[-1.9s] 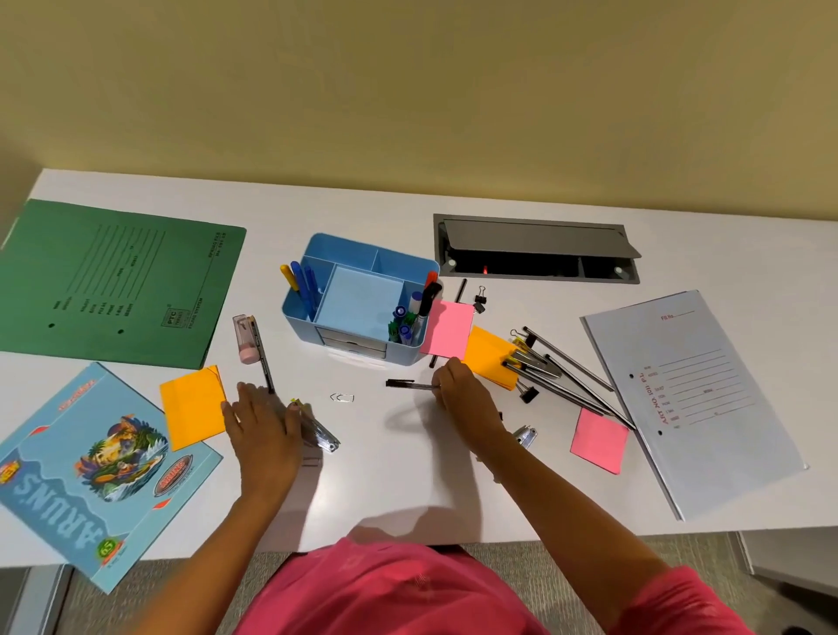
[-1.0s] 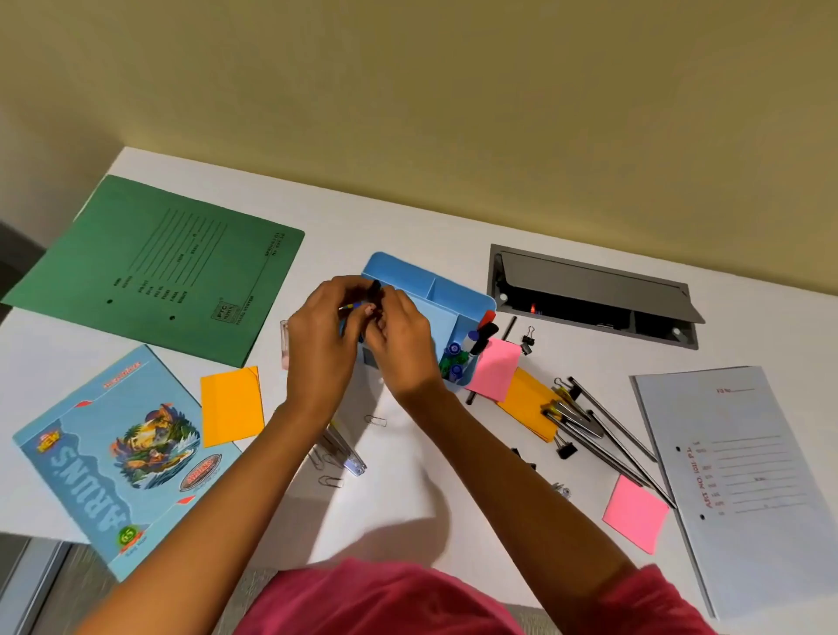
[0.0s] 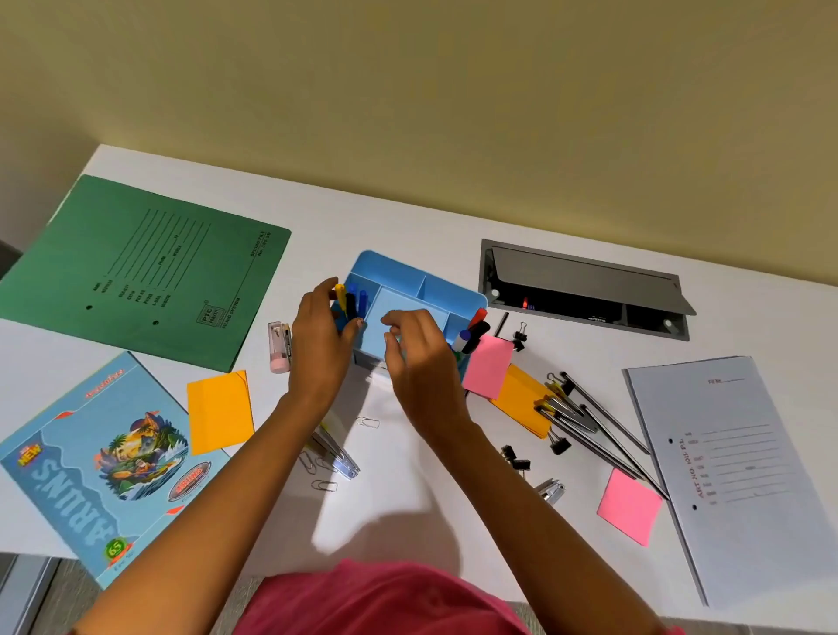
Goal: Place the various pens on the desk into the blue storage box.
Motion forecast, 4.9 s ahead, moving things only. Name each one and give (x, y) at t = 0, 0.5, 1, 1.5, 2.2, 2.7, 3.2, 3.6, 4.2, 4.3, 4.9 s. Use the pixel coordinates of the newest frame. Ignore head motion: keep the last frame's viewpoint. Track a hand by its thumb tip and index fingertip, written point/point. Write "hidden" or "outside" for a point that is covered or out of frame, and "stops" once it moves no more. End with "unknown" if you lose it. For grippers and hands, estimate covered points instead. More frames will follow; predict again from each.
dark striped pencil: (587, 443) (587, 443) (582, 447) (542, 437) (453, 316) (374, 281) (383, 288) (396, 280) stops
dark striped pencil: (605, 412) (605, 412) (605, 412) (605, 412) (605, 412) (605, 412) (605, 412) (605, 412) (602, 415) (601, 413) (516, 314)
left hand: (361, 318)/(336, 281) (372, 374)/(372, 353) (419, 418)/(424, 404) (481, 434)/(496, 401) (396, 338)/(396, 301) (355, 278)/(359, 246) (349, 289)/(355, 260) (369, 298)/(375, 269) (368, 304)/(375, 277) (369, 305)/(377, 278) (437, 306)/(445, 305)
right hand: (400, 332)/(394, 332) (578, 430)/(579, 422) (589, 470)/(590, 457) (558, 454)/(542, 430) (495, 293)/(488, 285) (384, 271)/(374, 233) (390, 286)/(377, 243) (462, 271)/(460, 243) (589, 403)/(591, 398) (587, 403)/(590, 396) (476, 297)/(471, 302)

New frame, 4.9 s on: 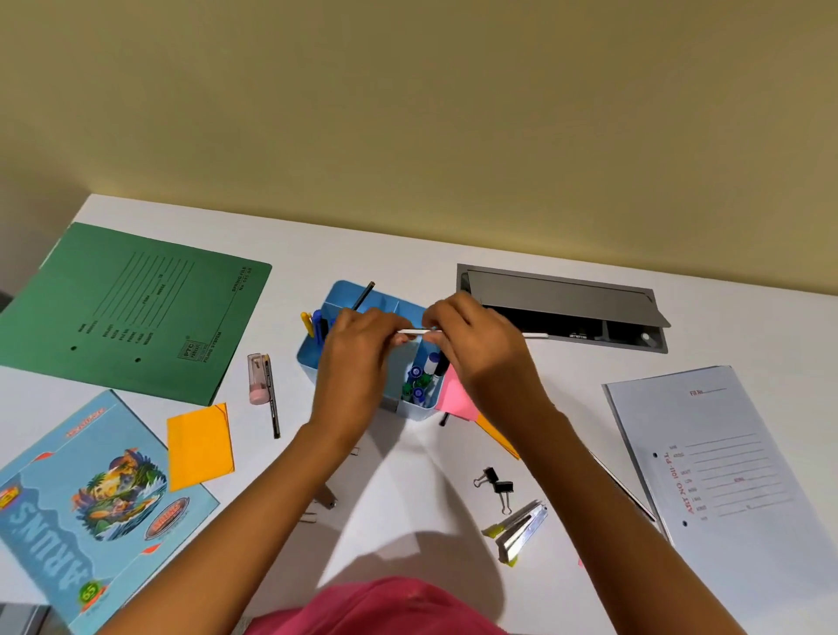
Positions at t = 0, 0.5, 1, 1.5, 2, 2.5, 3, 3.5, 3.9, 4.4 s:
dark striped pencil: (471, 334) (377, 262) (346, 306) (359, 304) (359, 304) (359, 304) (359, 304) hidden hidden hidden
dark striped pencil: (621, 486) (621, 486) (621, 486) (621, 486) (617, 483) (599, 426) (450, 348) (345, 294) (348, 310) (352, 305)
left hand: (399, 330)/(409, 329) (307, 298)/(316, 270) (311, 313)/(325, 287) (321, 323)/(338, 297) (337, 330)/(352, 305) (363, 335)/(376, 312) (396, 332)/(404, 331) (310, 310)/(311, 275) (310, 326)/(319, 295) (321, 337)/(333, 311)
right hand: (434, 319)/(432, 325) (424, 248)/(412, 244) (366, 301)/(348, 289) (550, 372)/(543, 359) (597, 486)/(603, 477) (592, 432)/(599, 429) (453, 344)/(452, 342) (388, 281)/(368, 271) (375, 313)/(360, 296) (592, 474)/(584, 460)

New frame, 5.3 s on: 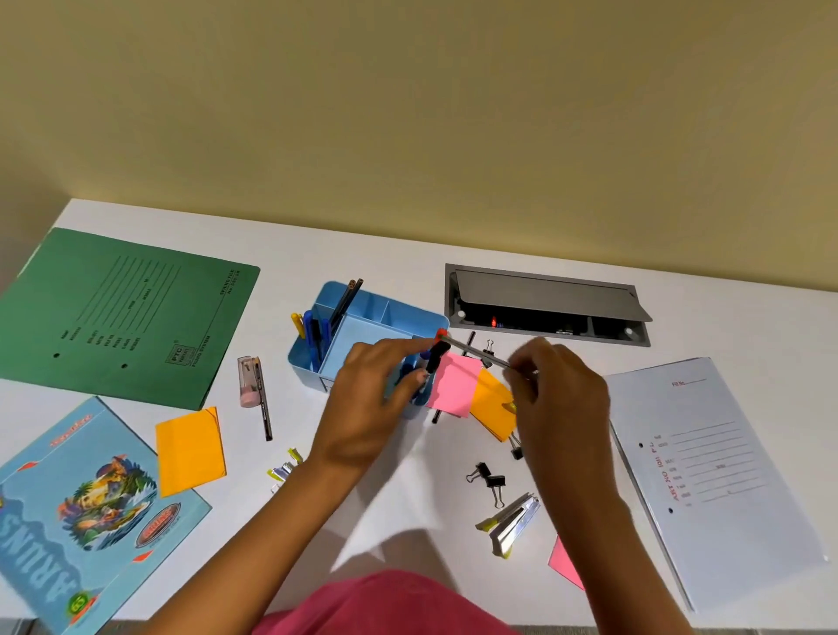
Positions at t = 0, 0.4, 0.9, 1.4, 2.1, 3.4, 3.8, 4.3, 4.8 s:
dark striped pencil: (487, 356) (401, 314) (333, 310) (342, 304) hidden hidden hidden hidden hidden
dark striped pencil: (454, 377) (454, 377) (454, 377) (455, 377) (455, 377) (397, 276) (351, 298) (337, 308) hidden
dark striped pencil: (263, 399) (263, 399) (263, 399) (262, 395) (260, 391) (252, 357) (238, 330) (273, 302) (343, 284)
left hand: (420, 367)/(432, 335) (388, 330)/(397, 312) (317, 319)/(321, 285) (265, 346)/(270, 336) (261, 405)/(234, 400) (245, 373)/(259, 354) (235, 336)/(249, 325) (270, 299)/(278, 291) (340, 297)/(349, 290)
right hand: (514, 371)/(516, 376) (445, 286)/(424, 297) (338, 295)/(332, 291) (467, 295)/(458, 297) (459, 338)/(478, 345) (428, 270)/(434, 255) (367, 278)/(373, 270) (344, 305)/(352, 297) (354, 280)/(358, 272)

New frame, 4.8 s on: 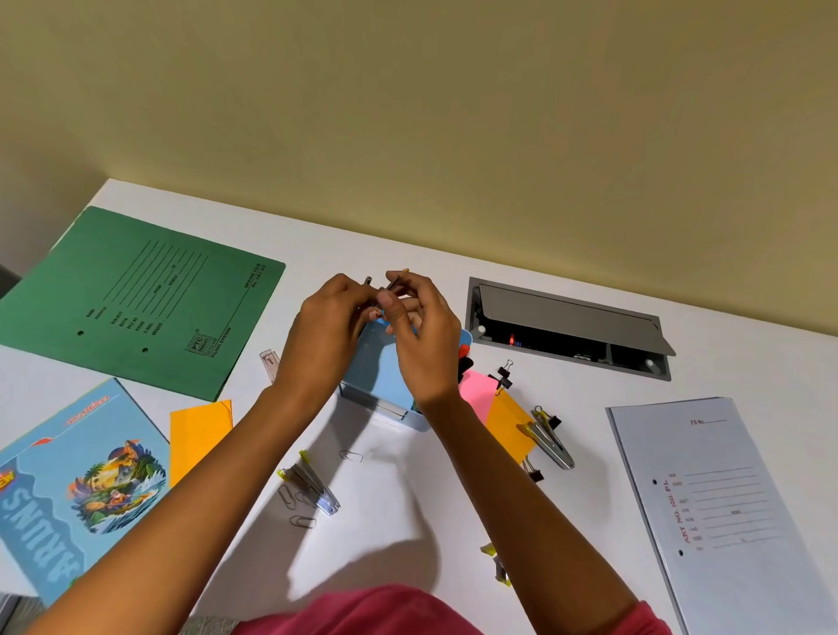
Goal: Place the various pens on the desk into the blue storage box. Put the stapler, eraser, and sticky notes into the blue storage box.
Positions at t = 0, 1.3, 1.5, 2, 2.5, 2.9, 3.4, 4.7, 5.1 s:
dark striped pencil: (377, 293) (360, 320) (361, 321) (363, 319) (372, 308) hidden hidden hidden hidden
pink eraser in clear case: (271, 368) (271, 368) (271, 368) (271, 368) (271, 368) (274, 368) (277, 367) (334, 309) (333, 319)
left hand: (370, 306)/(379, 299) (339, 378)/(341, 363) (342, 362)/(337, 344) (352, 320)/(349, 314) (360, 322)/(357, 312) (290, 346)/(290, 352) (294, 379)/(261, 383) (289, 330)/(308, 315) (303, 330)/(322, 314)
right hand: (388, 290)/(391, 282) (376, 304)/(377, 298) (375, 306)/(375, 300) (382, 314)/(378, 294) (406, 318)/(400, 303) (385, 359)/(374, 352) (352, 400)/(347, 399) (338, 317)/(336, 305) (343, 332)/(339, 316)

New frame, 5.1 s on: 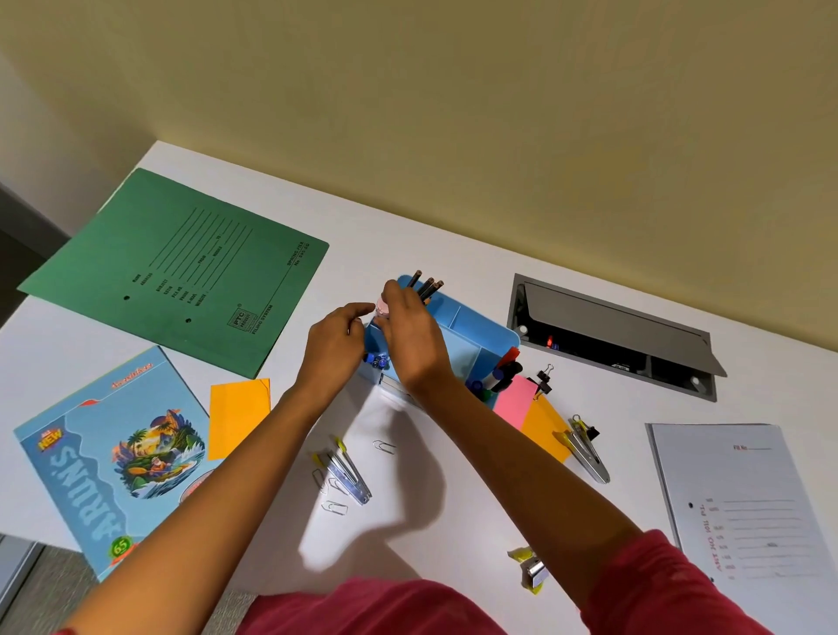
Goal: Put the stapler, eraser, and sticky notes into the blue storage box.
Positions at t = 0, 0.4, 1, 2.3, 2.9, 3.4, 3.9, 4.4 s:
silver and yellow stapler: (343, 473) (343, 473) (343, 473) (359, 446) (494, 382) (528, 325) (513, 333) (514, 344)
left hand: (352, 318)/(370, 303) (355, 321)/(374, 300) (334, 322)/(356, 307) (321, 473)/(332, 447) (438, 406)/(452, 389) (481, 333)/(491, 324) (514, 290)/(520, 328) (514, 292)/(510, 329)
right hand: (390, 323)/(388, 306) (387, 328)/(385, 318) (414, 332)/(411, 324) (348, 460)/(365, 439) (494, 382)/(516, 351) (504, 331)/(524, 305) (496, 349)/(507, 323) (541, 321)/(535, 316)

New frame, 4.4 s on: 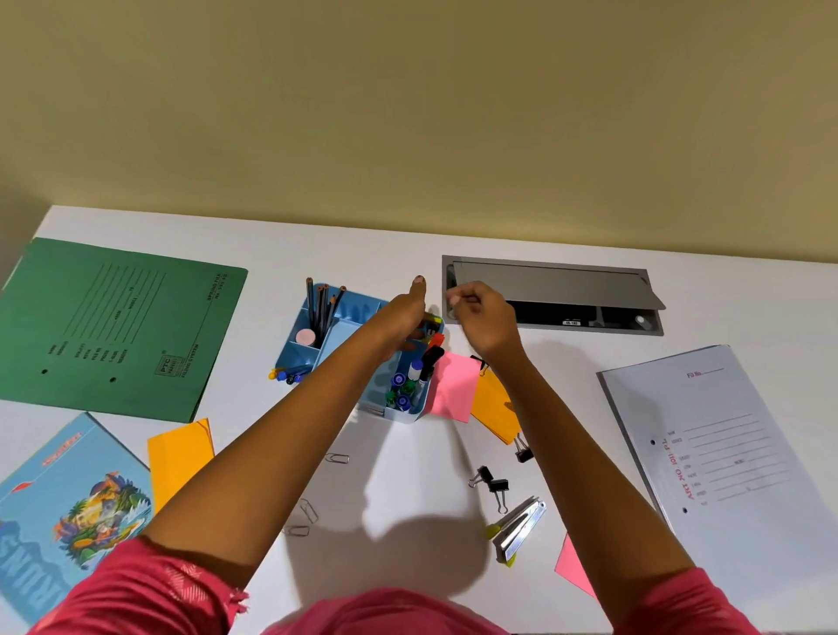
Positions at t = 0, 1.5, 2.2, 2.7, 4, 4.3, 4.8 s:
silver and yellow stapler: hidden (470, 312) (412, 314) (412, 324) (416, 331) stops
silver and yellow stapler: (516, 529) (516, 529) (516, 529) (516, 529) (516, 529) (511, 530) (499, 506)
left hand: (419, 277)/(432, 314) (438, 331)/(438, 288) (405, 337)/(414, 304) (412, 347)/(414, 312) (262, 505)/(264, 492) (278, 513)/(287, 501) (329, 491)/(340, 484)
right hand: (457, 298)/(451, 295) (466, 335)/(476, 315) (456, 308)/(472, 280) (466, 320)/(480, 298) (462, 488)/(449, 477) (508, 509)/(544, 503) (491, 487)/(518, 492)

